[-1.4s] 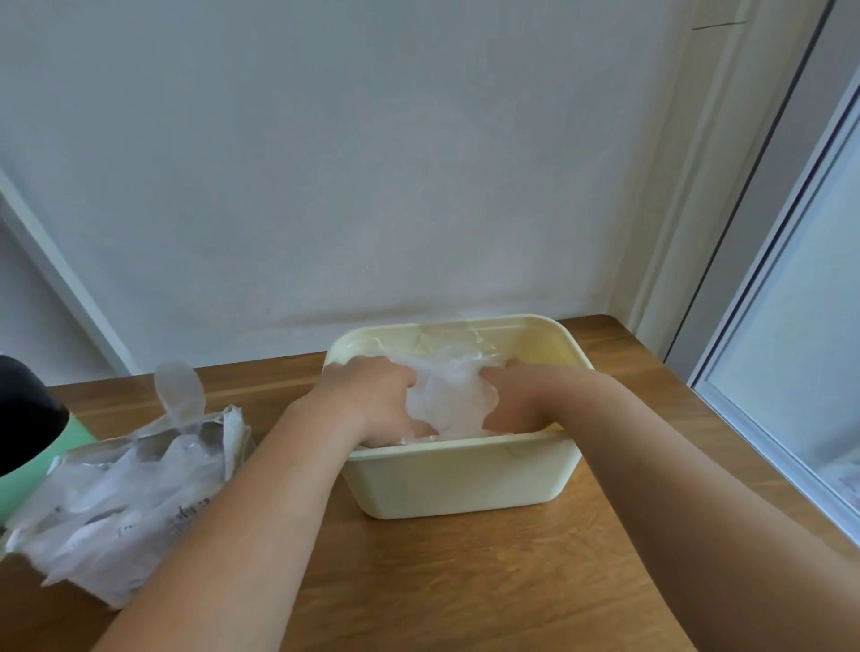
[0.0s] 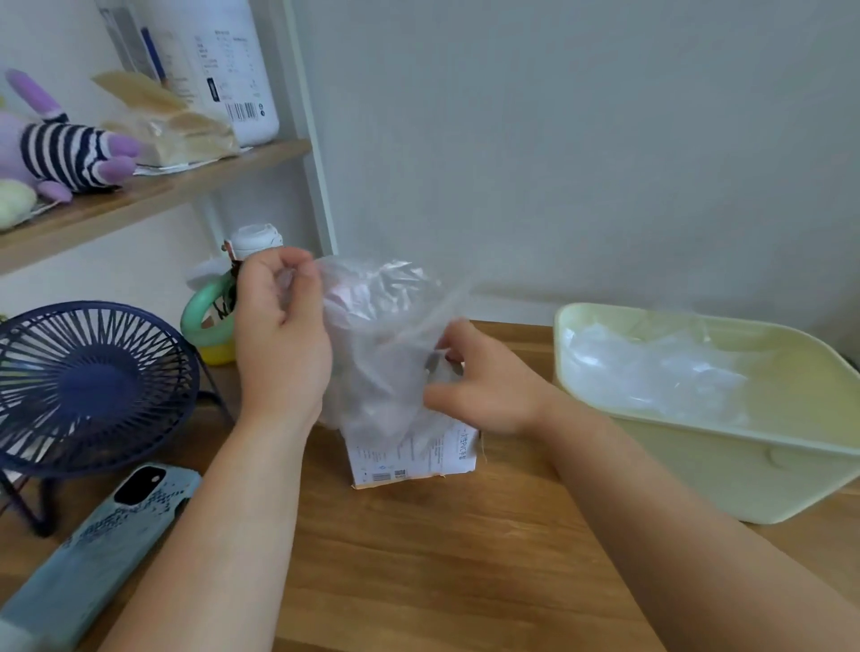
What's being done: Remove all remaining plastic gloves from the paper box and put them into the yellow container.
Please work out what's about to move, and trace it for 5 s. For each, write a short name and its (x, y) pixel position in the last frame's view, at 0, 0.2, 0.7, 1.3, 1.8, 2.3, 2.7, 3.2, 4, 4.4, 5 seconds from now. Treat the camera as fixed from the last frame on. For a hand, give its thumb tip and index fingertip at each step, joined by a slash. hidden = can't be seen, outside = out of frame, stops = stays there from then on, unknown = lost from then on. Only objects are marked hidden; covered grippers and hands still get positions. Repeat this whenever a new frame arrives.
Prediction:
clear plastic glove: (383, 336) (458, 321) (627, 339) (688, 372) (674, 389) hidden hidden hidden hidden hidden hidden
clear plastic glove: hidden hidden hidden (538, 365) (538, 365) (538, 365) (538, 365) (532, 472) (542, 519) (549, 533) (600, 546)
left hand: (305, 259)/(313, 254) (374, 263)/(387, 251) (583, 247)/(581, 239) (681, 403)/(671, 400) (657, 422)/(662, 380) (548, 343)/(561, 331) (533, 467)/(537, 414) (521, 489)/(522, 487) (516, 493)/(538, 487) (542, 511)/(535, 458) (548, 527)/(560, 524)
right hand: (413, 383)/(405, 326) (488, 341)/(469, 315) (675, 310)/(682, 281) (790, 370)/(779, 314) (709, 430)/(697, 392) (673, 346)/(657, 333) (582, 488)/(576, 469) (554, 508)/(558, 482) (546, 537)/(570, 471) (529, 549)/(556, 476) (624, 554)/(579, 482)

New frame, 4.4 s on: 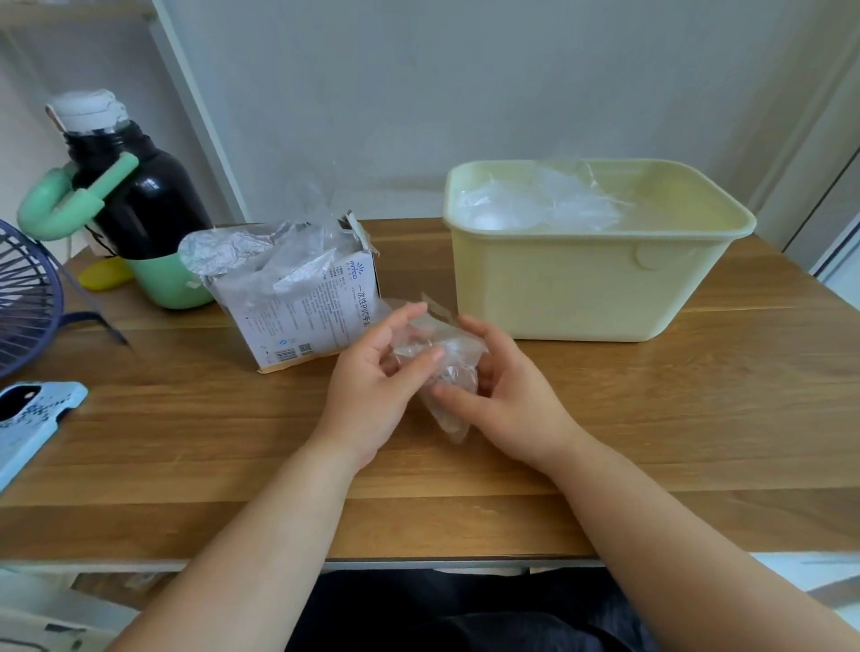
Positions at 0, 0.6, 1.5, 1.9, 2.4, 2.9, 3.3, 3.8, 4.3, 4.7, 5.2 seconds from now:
clear plastic glove: (443, 360) (483, 353) (456, 249) (538, 196) (572, 208) (580, 216) (578, 230) (568, 213) (582, 216) hidden hidden
left hand: (440, 348)/(428, 299) (445, 360)/(453, 349) (402, 179)/(417, 175) (446, 97)/(439, 81) (580, 231)/(528, 262) (556, 232)/(553, 195) (535, 223)/(551, 227) (570, 242)/(565, 194) (582, 223)/(566, 207) (474, 115)/(493, 99) (322, 231)/(327, 199)
right hand: (429, 382)/(452, 316) (505, 355)/(466, 307) (584, 193)/(582, 163) (662, 157)/(652, 142) (644, 177)/(633, 159) (664, 163)/(644, 134) (590, 168)/(562, 173) (563, 251)/(572, 202) (596, 240)/(601, 210) (541, 133)/(530, 126) (331, 219)/(323, 198)

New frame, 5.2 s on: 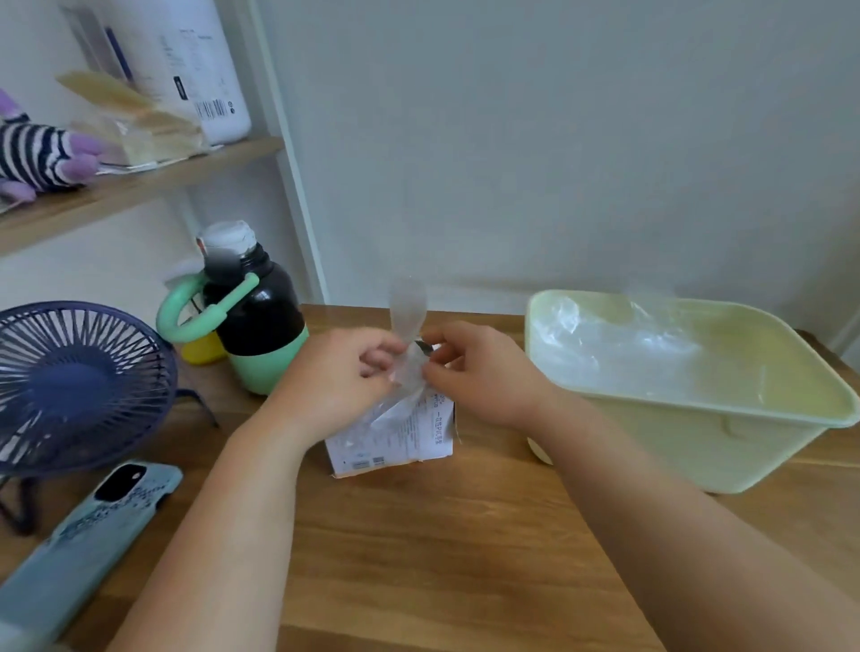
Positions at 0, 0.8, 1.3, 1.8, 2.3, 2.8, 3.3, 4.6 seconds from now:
clear plastic glove: (403, 370) (364, 351) (414, 307) (512, 271) (608, 271) (625, 279) (629, 299) (643, 373)
left hand: (413, 366)/(419, 334) (363, 292)/(372, 280) (368, 272)/(377, 264) (457, 239)/(473, 209) (588, 227)/(585, 210) (605, 255)/(615, 192) (596, 287)/(612, 218) (638, 407)/(621, 358)
right hand: (422, 356)/(414, 330) (416, 359)/(403, 380) (426, 292)/(496, 207) (609, 259)/(621, 188) (663, 263)/(646, 270) (723, 237)/(695, 271) (713, 264)/(732, 233) (669, 412)/(646, 361)

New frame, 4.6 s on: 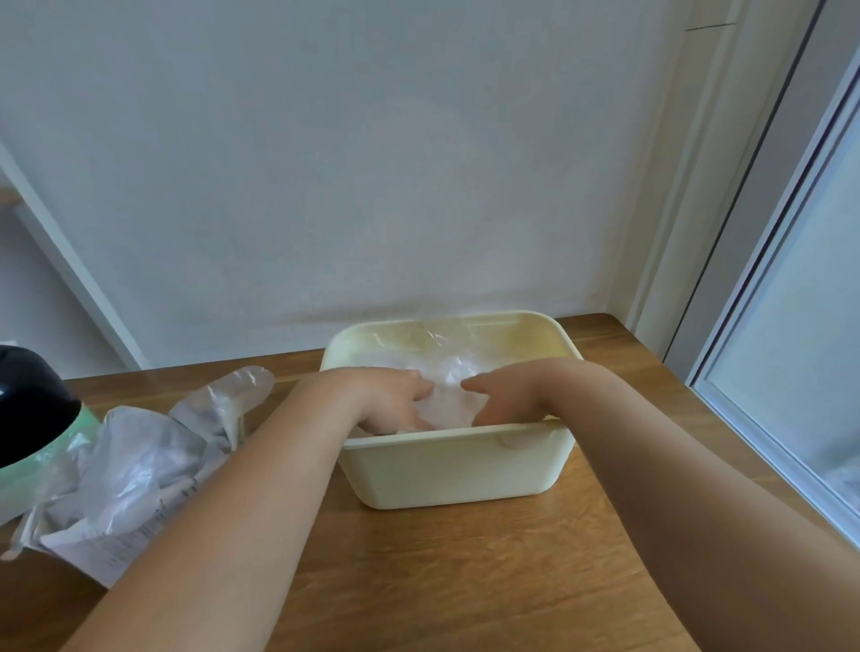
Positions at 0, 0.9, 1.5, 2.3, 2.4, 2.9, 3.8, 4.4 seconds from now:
clear plastic glove: hidden hidden (93, 373) (341, 358) (351, 354) (450, 373) (446, 385) hidden
left hand: (442, 431)/(436, 380) (175, 447)/(157, 381) outside (322, 318)/(324, 312) (332, 307)/(336, 303) (430, 334)/(434, 300) (420, 361)/(442, 359) (124, 427)/(108, 363)
right hand: (469, 431)/(458, 378) (204, 407)/(190, 347) (172, 416)/(169, 392) (354, 322)/(371, 296) (383, 322)/(386, 302) (500, 343)/(501, 299) (477, 377)/(465, 341) (201, 405)/(184, 363)

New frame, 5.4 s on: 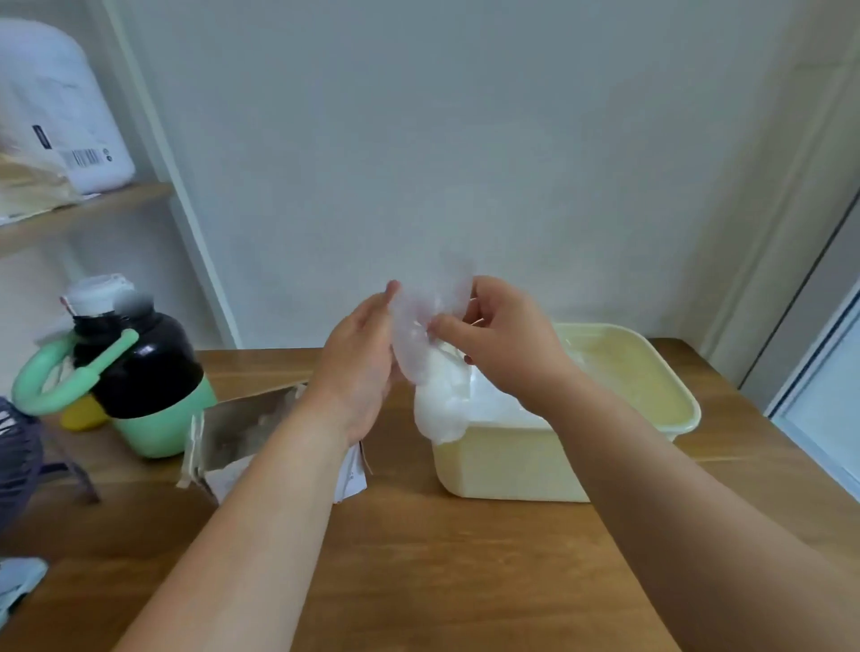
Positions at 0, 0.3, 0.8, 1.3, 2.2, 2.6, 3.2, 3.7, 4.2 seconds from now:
clear plastic glove: (433, 352) (475, 341) (523, 345) (516, 378) (529, 382) (536, 392) hidden hidden hidden
clear plastic glove: hidden hidden (329, 394) (329, 394) (329, 394) (329, 394) (329, 394) (315, 390) (319, 363)
left hand: (417, 281)/(432, 303) (472, 303)/(480, 314) (475, 290)/(486, 288) (499, 300)/(485, 256) (525, 417)/(519, 390) (517, 430)/(520, 394) (328, 363)/(336, 338) (292, 358)/(302, 354) (329, 284)/(335, 292)
right hand: (423, 321)/(433, 314) (481, 297)/(507, 329) (554, 293)/(573, 270) (590, 356)/(608, 372) (540, 403)/(534, 358) (542, 430)/(548, 385) (392, 345)/(383, 337) (337, 368)/(335, 330) (361, 316)/(366, 290)

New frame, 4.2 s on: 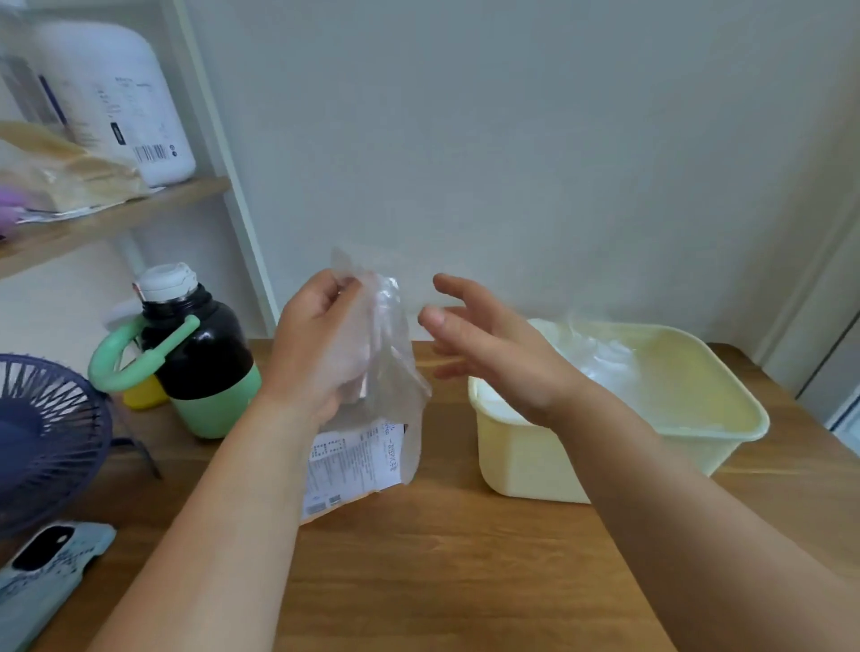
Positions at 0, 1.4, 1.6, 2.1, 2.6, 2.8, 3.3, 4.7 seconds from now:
clear plastic glove: (380, 352) (548, 357) (560, 365) (595, 381) (575, 391) (572, 387) hidden hidden
left hand: (391, 276)/(396, 284) (516, 267)/(532, 301) (487, 297)/(446, 273) (584, 422)/(585, 367) (546, 421)/(537, 377) (517, 415)/(506, 410) (500, 357)/(508, 345) (332, 443)/(340, 447)
right hand: (425, 308)/(421, 283) (598, 301)/(608, 312) (648, 321)/(640, 335) (623, 346)/(622, 290) (609, 438)/(599, 383) (603, 432)/(603, 384) (552, 331)/(545, 308) (379, 411)/(372, 369)

